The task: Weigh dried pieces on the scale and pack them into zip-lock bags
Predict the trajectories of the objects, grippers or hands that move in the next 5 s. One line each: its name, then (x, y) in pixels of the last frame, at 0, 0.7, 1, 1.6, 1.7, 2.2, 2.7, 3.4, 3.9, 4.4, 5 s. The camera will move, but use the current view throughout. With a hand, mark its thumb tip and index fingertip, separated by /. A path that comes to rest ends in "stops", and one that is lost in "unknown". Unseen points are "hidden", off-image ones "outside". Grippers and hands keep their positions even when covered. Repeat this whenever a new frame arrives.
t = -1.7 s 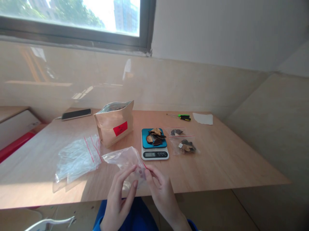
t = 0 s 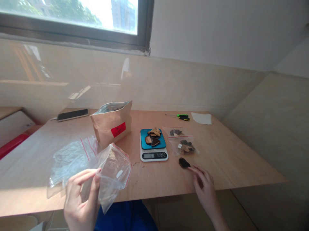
clear zip-lock bag: (113, 173) (112, 177) (112, 177) (110, 177) (109, 178) (114, 176) (111, 179) (114, 180) (112, 180) (112, 180) (110, 181)
dark oval dried piece: (184, 163) (181, 162) (181, 162) (181, 162) (181, 162) (179, 167) (148, 138) stops
tan dried piece with dark edge: (149, 139) (149, 139) (149, 139) (166, 138) (181, 147) (203, 166) stops
right hand: (195, 175)/(189, 169) (185, 155)/(179, 150) (162, 141)/(158, 139) (166, 142)/(163, 139) (182, 148)/(178, 146) (179, 169)/(175, 162) (147, 139)/(145, 135) (182, 170)/(178, 167) (182, 171)/(177, 169) (165, 143)/(161, 141) (158, 133)/(157, 130)

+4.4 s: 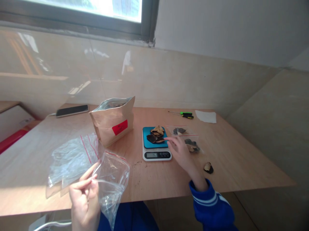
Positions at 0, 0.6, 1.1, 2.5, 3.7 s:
clear zip-lock bag: (113, 182) (111, 183) (113, 183) (116, 185) (116, 190)
brown oval dried piece: (158, 130) (162, 129) (152, 128) (182, 160) (182, 160)
left hand: (100, 180)/(91, 182) (95, 183)/(86, 185) (97, 181)/(89, 185) (100, 181)/(94, 185) (100, 185)/(96, 186)
right hand: (169, 142)/(164, 140) (161, 131)/(160, 128) (150, 125)/(150, 126) (173, 135)/(173, 131) (200, 160)/(194, 159)

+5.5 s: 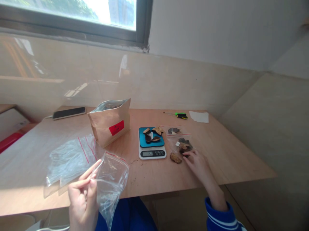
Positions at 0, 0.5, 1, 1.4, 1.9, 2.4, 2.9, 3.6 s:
clear zip-lock bag: (112, 183) (109, 184) (106, 185) (109, 186) (110, 187) (88, 188) stops
kraft paper pouch with red label: (111, 123) (111, 123) (111, 123) (111, 123) (111, 123) (111, 123) (112, 124) (128, 146)
brown oval dried piece: (176, 158) (164, 139) (154, 134) stops
dark rounded dried piece: (183, 151) (183, 154) (183, 156) (183, 156) (183, 156) stops
right hand: (184, 153)/(182, 154) (162, 142)/(161, 141) (182, 154)/(181, 148) (184, 158)/(186, 151) (184, 158)/(186, 152) (184, 158)/(186, 152) (186, 157)/(183, 151) (167, 143)/(160, 137)

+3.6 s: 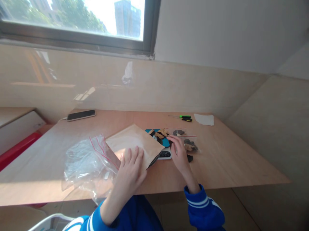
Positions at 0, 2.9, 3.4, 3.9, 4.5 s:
kraft paper pouch with red label: (135, 146) (126, 141) (123, 133) (114, 121) (117, 120)
left hand: (144, 168)/(144, 151) (125, 140)/(127, 131) (119, 123)/(121, 120) (100, 100)/(102, 99) (107, 114)/(105, 107)

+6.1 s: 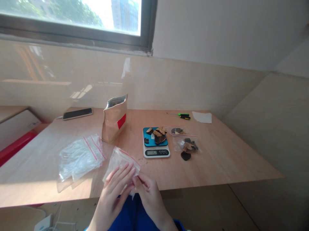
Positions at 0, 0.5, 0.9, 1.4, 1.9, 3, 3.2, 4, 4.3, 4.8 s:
clear zip-lock bag: (122, 168) (126, 170) (120, 169) (118, 168) (132, 166) (127, 160) (132, 154) (128, 149) (132, 148) (136, 147)
large dark dried piece: (160, 139) (160, 139) (160, 139) (160, 139) (160, 139) (160, 139) (160, 139) (160, 139) (161, 138) (160, 133)
left hand: (128, 186)/(135, 171) (128, 182)/(132, 170) (120, 175)/(125, 167) (118, 175)/(123, 167) (132, 177)/(139, 166) (129, 170)/(127, 169) (118, 166)/(117, 167) (122, 152)/(116, 140) (126, 152)/(121, 140) (132, 150)/(127, 140)
right hand: (133, 176)/(125, 183) (135, 173)/(127, 174) (143, 147)/(140, 141) (171, 147)/(165, 143) (138, 176)/(136, 167) (136, 163)/(133, 167) (150, 152)/(152, 158) (155, 145)/(155, 132) (156, 142)/(156, 133) (157, 134)/(157, 129)

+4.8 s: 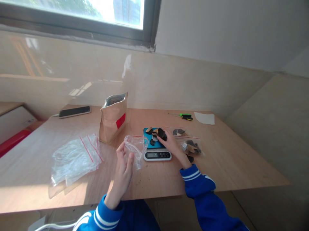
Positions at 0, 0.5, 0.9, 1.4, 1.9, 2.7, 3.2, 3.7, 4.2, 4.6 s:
clear zip-lock bag: (136, 150) (139, 153) (136, 149) (132, 150) (133, 150) (140, 149) (139, 147) (140, 145) (138, 146) (138, 148)
tan dried piece with dark edge: (149, 131) (149, 131) (149, 131) (149, 131) (149, 131) (149, 131) (149, 131) (156, 122) hidden hidden
brown oval dried piece: (159, 133) (159, 133) (159, 133) (159, 133) (159, 133) hidden hidden (160, 125) (152, 135) (143, 145)
small dark dried piece: (152, 142) (152, 142) (152, 142) (154, 142) (157, 144) (148, 130) hidden hidden hidden hidden
large dark dried piece: (162, 134) (140, 137) (137, 144) (133, 146) (133, 146) (140, 145) (139, 144) (140, 144) (138, 145) hidden
left hand: (131, 153)/(126, 142) (134, 153)/(129, 141) (132, 154)/(126, 140) (129, 155)/(123, 141) (129, 155)/(122, 141) (135, 151)/(131, 139) (134, 150)/(130, 138) (133, 148)/(130, 137) (131, 147)/(130, 136) (130, 142)/(137, 134)
right hand: (158, 136)/(158, 130) (142, 142)/(137, 129) (156, 132)/(150, 128) (152, 144)/(150, 135) (155, 144)/(153, 140) (151, 135)/(151, 129) (148, 135)/(147, 127) (153, 126)/(152, 118) (137, 137)/(131, 120) (151, 137)/(142, 135)

